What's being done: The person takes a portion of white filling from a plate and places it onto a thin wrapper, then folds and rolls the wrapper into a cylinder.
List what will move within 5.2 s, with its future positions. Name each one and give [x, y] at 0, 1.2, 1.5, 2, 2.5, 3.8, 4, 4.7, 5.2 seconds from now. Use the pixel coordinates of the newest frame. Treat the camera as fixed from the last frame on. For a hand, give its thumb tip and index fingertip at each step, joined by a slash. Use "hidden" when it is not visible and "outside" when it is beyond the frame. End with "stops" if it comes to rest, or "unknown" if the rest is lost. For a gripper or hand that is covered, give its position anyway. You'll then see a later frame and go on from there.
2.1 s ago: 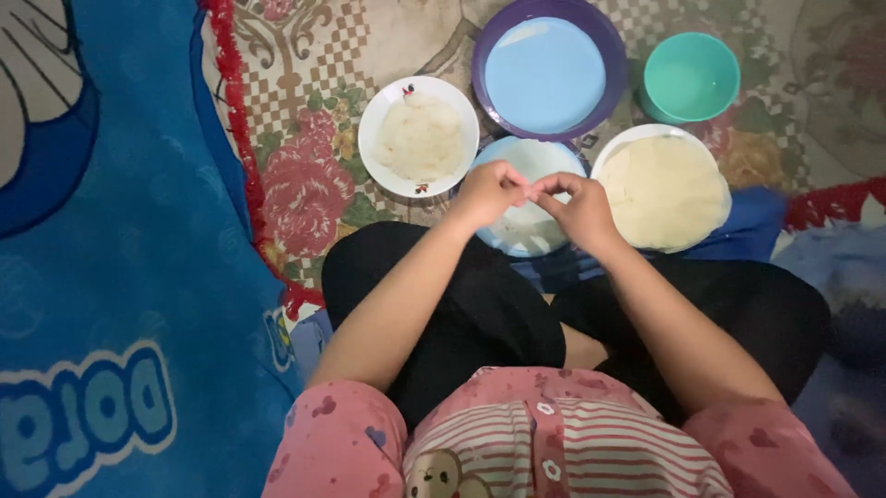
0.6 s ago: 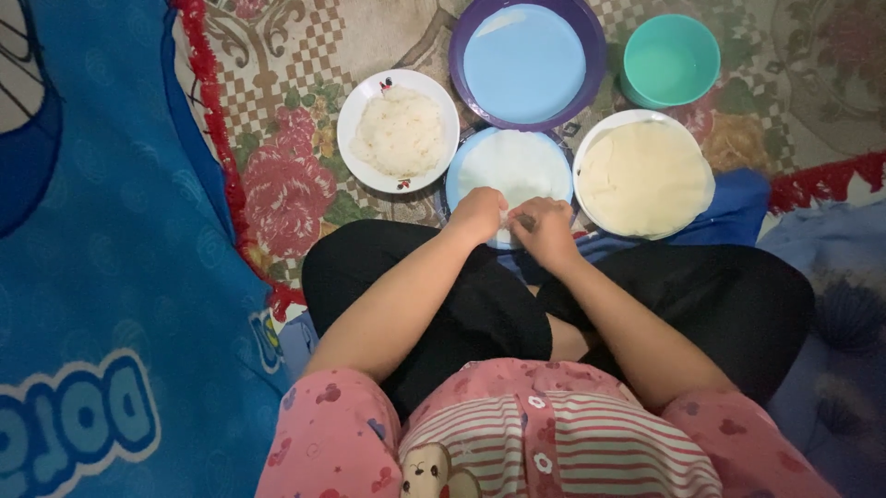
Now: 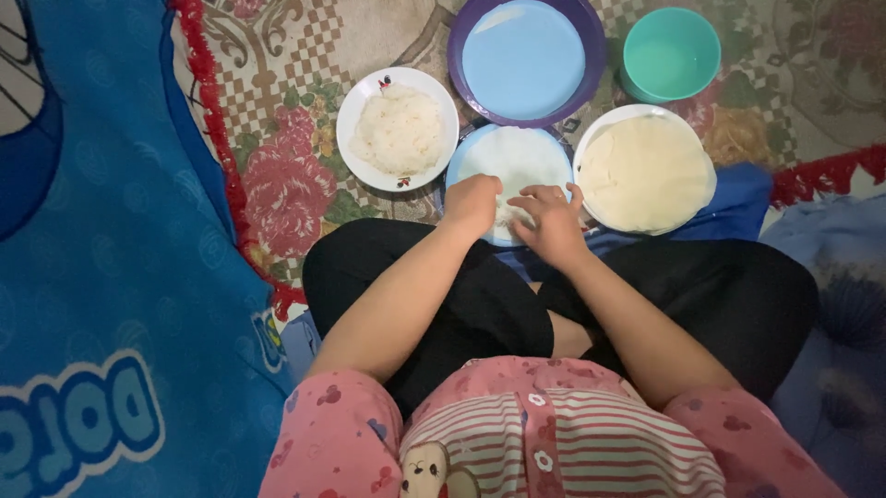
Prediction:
left hand: [485, 198]/[496, 194] [483, 203]/[492, 205] [492, 213]/[507, 212] [489, 209]/[501, 211] [482, 212]/[499, 200] [483, 202]/[494, 203] [480, 202]/[493, 203] [487, 209]/[498, 205] [499, 214]/[509, 216]
right hand: [517, 224]/[512, 205] [514, 232]/[515, 205] [515, 232]/[515, 214] [518, 230]/[519, 214] [520, 231]/[524, 213] [519, 228]/[525, 218] [521, 230]/[528, 215] [521, 228]/[527, 216] [515, 229]/[520, 220]

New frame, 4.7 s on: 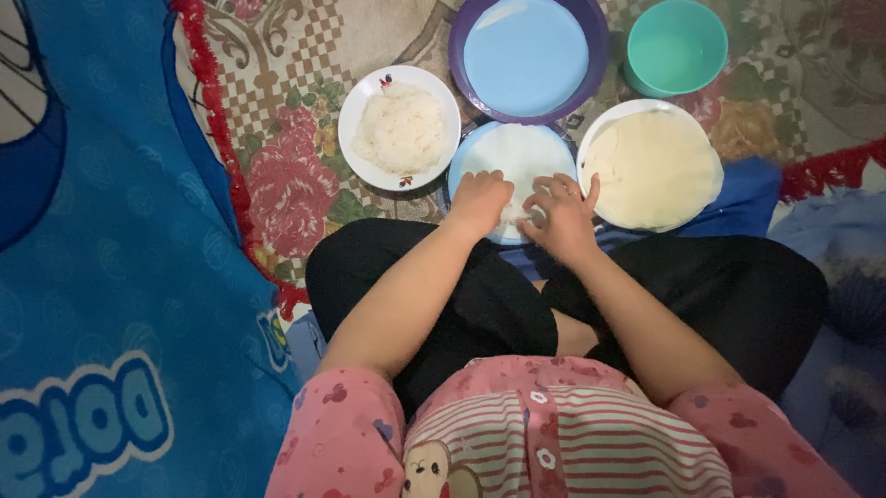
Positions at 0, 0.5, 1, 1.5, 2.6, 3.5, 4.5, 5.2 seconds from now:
portion of white noodle filling: hidden hidden hidden hidden [415, 153] [431, 141] [512, 201] [506, 207]
left hand: [488, 206]/[500, 202] [501, 210]/[511, 212] [476, 201]/[481, 184] [394, 152]/[402, 146] [405, 165]/[410, 154] [419, 147]/[420, 146] [493, 194]/[492, 202] [484, 198]/[485, 207]
right hand: [523, 224]/[529, 212] [517, 226]/[522, 217] [505, 198]/[504, 190] [423, 160]/[418, 147] [426, 159]/[425, 152] [435, 144]/[434, 138] [514, 206]/[514, 200] [516, 215]/[511, 206]

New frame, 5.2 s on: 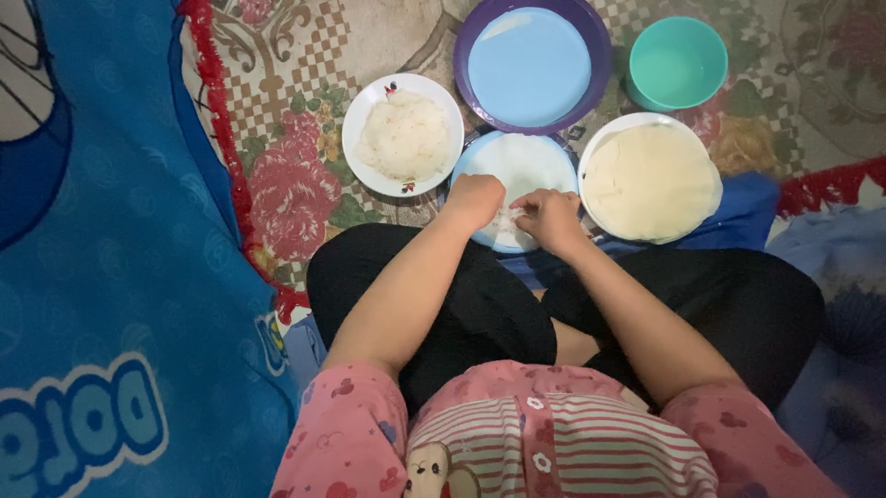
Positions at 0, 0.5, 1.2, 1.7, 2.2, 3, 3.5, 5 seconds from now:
portion of white noodle filling: [504, 225] [504, 225] [504, 223] [507, 221] [509, 218] [512, 216] [506, 217] [487, 215]
left hand: [488, 204]/[488, 213] [496, 212]/[490, 211] [489, 209]/[492, 210] [494, 213]/[496, 212] [494, 221]/[498, 205] [495, 211]/[502, 200] [492, 227]/[499, 207] [437, 169]/[431, 166]
right hand: [519, 222]/[515, 212] [503, 210]/[504, 205] [516, 216]/[514, 210] [511, 220]/[513, 214] [510, 233]/[511, 209] [512, 228]/[516, 209] [508, 231]/[509, 210] [459, 173]/[462, 170]

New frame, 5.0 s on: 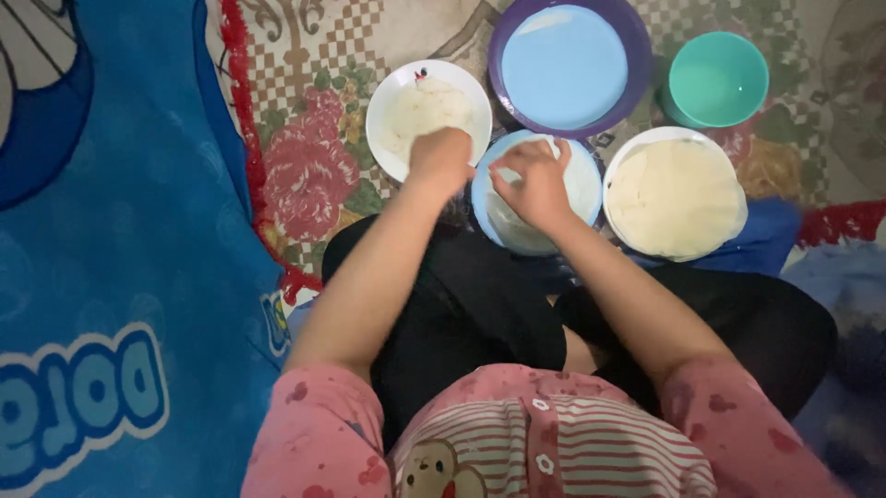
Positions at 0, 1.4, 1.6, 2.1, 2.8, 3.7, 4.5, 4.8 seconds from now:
portion of white noodle filling: [515, 221] [515, 221] [515, 221] [515, 221] [515, 221] [515, 221] [549, 232] [548, 230]
portion of white noodle filling: hidden hidden [439, 142] [455, 138] [581, 197] [564, 221] hidden hidden
left hand: [468, 168]/[462, 163] [424, 139]/[426, 143] [427, 141]/[428, 143] [444, 141]/[447, 145] [571, 199]/[573, 197] [557, 220]/[559, 223] [530, 215]/[536, 222] [524, 221]/[530, 220]
right hand: [492, 174]/[495, 171] [446, 141]/[449, 138] [445, 141]/[449, 137] [462, 143]/[462, 139] [584, 200]/[588, 197] [568, 225]/[571, 223] [556, 225]/[560, 223] [553, 232]/[554, 225]

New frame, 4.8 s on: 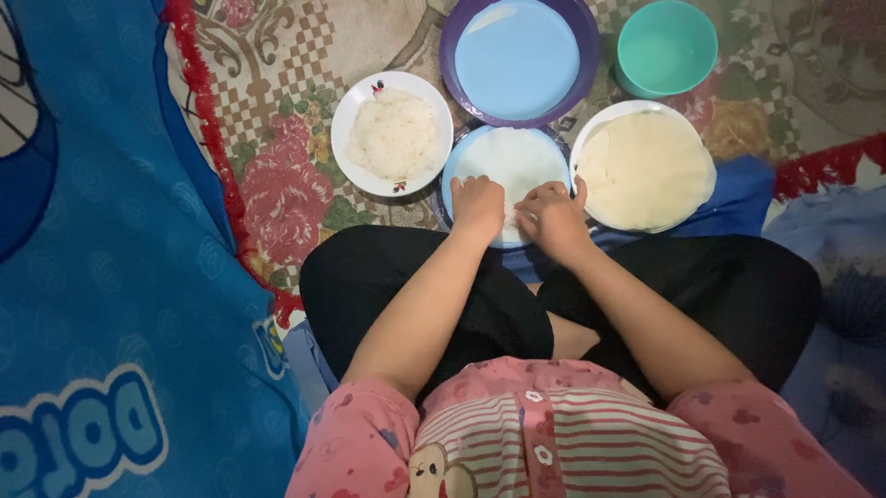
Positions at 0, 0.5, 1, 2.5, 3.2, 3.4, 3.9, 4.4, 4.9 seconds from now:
left hand: [489, 211]/[494, 210] [489, 218]/[504, 203] [493, 215]/[502, 210] [492, 220]/[499, 194] [504, 228]/[511, 206] [488, 205]/[492, 187] [498, 208]/[499, 207] [496, 211]/[497, 213] [501, 217]/[495, 219]

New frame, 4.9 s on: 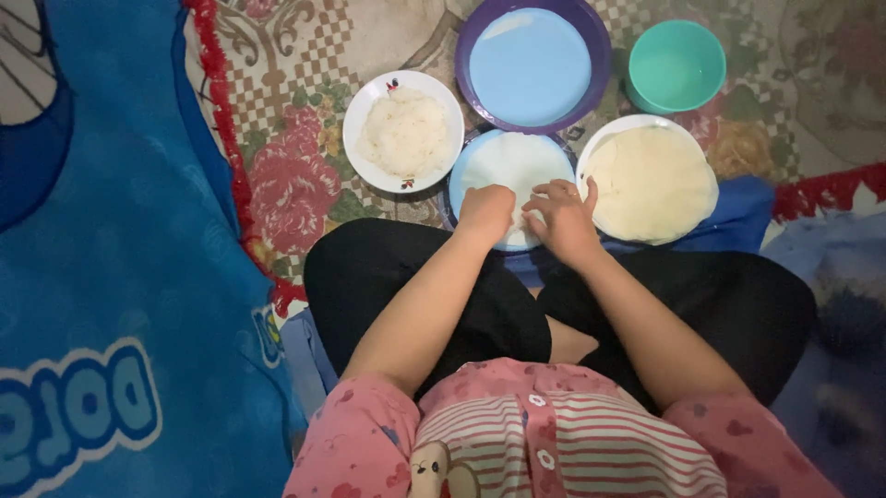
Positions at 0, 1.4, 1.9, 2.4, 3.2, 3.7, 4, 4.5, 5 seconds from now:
portion of white noodle filling: hidden hidden hidden [412, 149] [417, 144] [502, 178] [521, 198] [509, 214] [512, 216]
left hand: [508, 219]/[502, 221] [389, 154]/[398, 156] [394, 152]/[399, 155] [395, 148]/[401, 151] [408, 147]/[415, 149] [494, 173]/[498, 176] [511, 194]/[517, 200] [494, 209]/[498, 220] [500, 219]/[502, 211]
right hand: [528, 217]/[528, 213] [411, 156]/[409, 150] [415, 156]/[412, 145] [417, 149]/[419, 145] [419, 147]/[418, 141] [503, 182]/[505, 173] [521, 203]/[522, 194] [514, 219]/[513, 213] [524, 223]/[523, 219]

